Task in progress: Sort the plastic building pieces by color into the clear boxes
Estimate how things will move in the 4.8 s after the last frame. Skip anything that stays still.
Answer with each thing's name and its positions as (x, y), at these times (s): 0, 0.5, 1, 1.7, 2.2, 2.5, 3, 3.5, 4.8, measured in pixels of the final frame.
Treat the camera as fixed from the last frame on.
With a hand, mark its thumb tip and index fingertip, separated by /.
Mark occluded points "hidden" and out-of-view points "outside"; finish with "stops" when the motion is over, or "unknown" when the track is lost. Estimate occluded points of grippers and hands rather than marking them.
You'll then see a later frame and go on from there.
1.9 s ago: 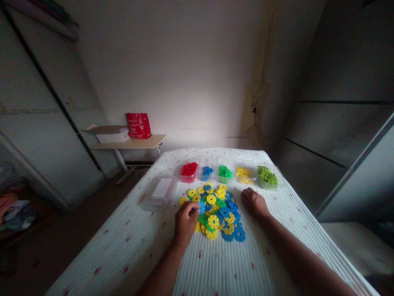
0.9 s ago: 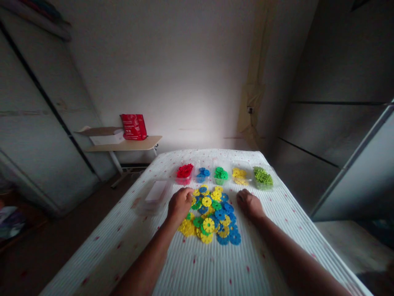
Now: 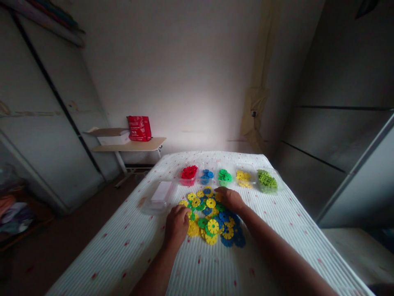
yellow snowflake disc: (219, 197) (220, 197) (241, 174) hidden hidden hidden hidden hidden hidden
left hand: (184, 214)/(191, 212) (184, 214)/(191, 213) (184, 214)/(191, 212) (184, 214)/(191, 212) (210, 234)/(209, 222) (211, 233)/(209, 222) (207, 228)/(208, 222) (206, 226)/(207, 220) (202, 224)/(207, 216)
right hand: (222, 195)/(214, 190) (223, 198)/(217, 195) (243, 173)/(241, 165) (247, 199)/(247, 203) stops

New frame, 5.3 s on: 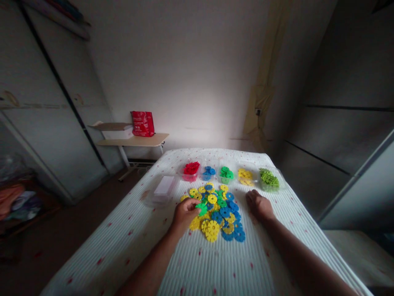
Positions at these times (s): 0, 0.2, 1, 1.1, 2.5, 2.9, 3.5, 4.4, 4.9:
green snowflake disc: (201, 209) (205, 198) hidden hidden hidden hidden hidden hidden hidden
blue snowflake disc: hidden hidden hidden (231, 204) (237, 200) (236, 203) (214, 167) hidden hidden
left hand: (199, 210)/(200, 204) (205, 198)/(204, 193) (197, 198)/(201, 198) (192, 205)/(195, 204) stops
right hand: (249, 196)/(248, 200) (248, 196)/(248, 200) (247, 196)/(244, 197) (242, 194)/(239, 194) (237, 202)/(235, 197) (240, 210)/(236, 205) (217, 171)/(216, 167) (230, 194)/(229, 193) unknown

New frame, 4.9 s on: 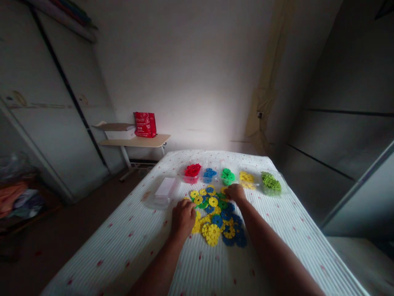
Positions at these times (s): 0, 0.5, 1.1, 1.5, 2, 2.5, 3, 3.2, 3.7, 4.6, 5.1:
yellow snowflake disc: (225, 191) (225, 190) (251, 178) hidden hidden hidden hidden hidden hidden hidden hidden
green snowflake disc: hidden hidden hidden (221, 198) (223, 198) (225, 202) (226, 200) (229, 176) hidden hidden hidden

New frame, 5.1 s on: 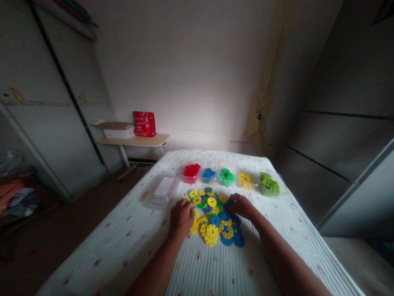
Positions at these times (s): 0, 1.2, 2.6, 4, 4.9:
left hand: (191, 210)/(194, 207) (191, 210)/(194, 208) (191, 210)/(194, 207) (190, 209)/(194, 208) (198, 215)/(203, 210)
right hand: (230, 209)/(229, 206) (235, 212)/(234, 207) (232, 208)/(227, 204) (243, 204)/(240, 208) (242, 204)/(241, 209)

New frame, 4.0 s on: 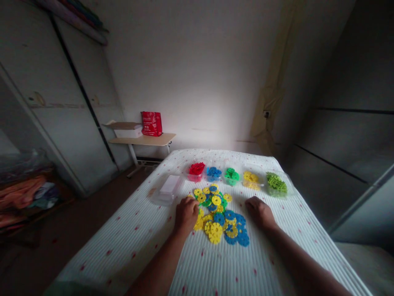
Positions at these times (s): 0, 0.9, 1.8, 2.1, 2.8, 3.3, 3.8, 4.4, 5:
left hand: (195, 206)/(199, 206) (203, 212)/(208, 208) (194, 209)/(201, 207) (201, 214)/(208, 214) (198, 211)/(204, 207) (201, 212)/(204, 205) (205, 212)/(207, 201) (202, 201)/(205, 199) (207, 207)/(209, 201)

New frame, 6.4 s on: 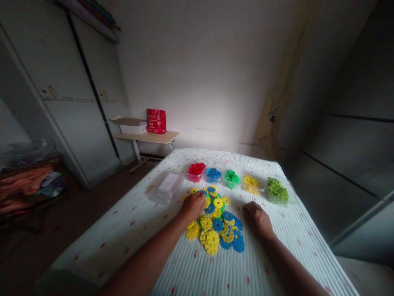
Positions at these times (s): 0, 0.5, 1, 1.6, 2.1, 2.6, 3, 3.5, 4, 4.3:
green snowflake disc: (206, 200) (226, 176) hidden hidden hidden hidden hidden hidden hidden hidden
left hand: (204, 199)/(205, 201) (223, 175)/(225, 178) (206, 187)/(210, 188) (185, 202)/(190, 201) stops
right hand: (245, 209)/(243, 213) (246, 208)/(243, 214) (245, 208)/(244, 214) (246, 209)/(244, 214) (246, 209)/(243, 213) (241, 209)/(239, 212) (233, 211)/(231, 212) (222, 205)/(220, 197) (220, 205)/(219, 199) (222, 205)/(221, 200)

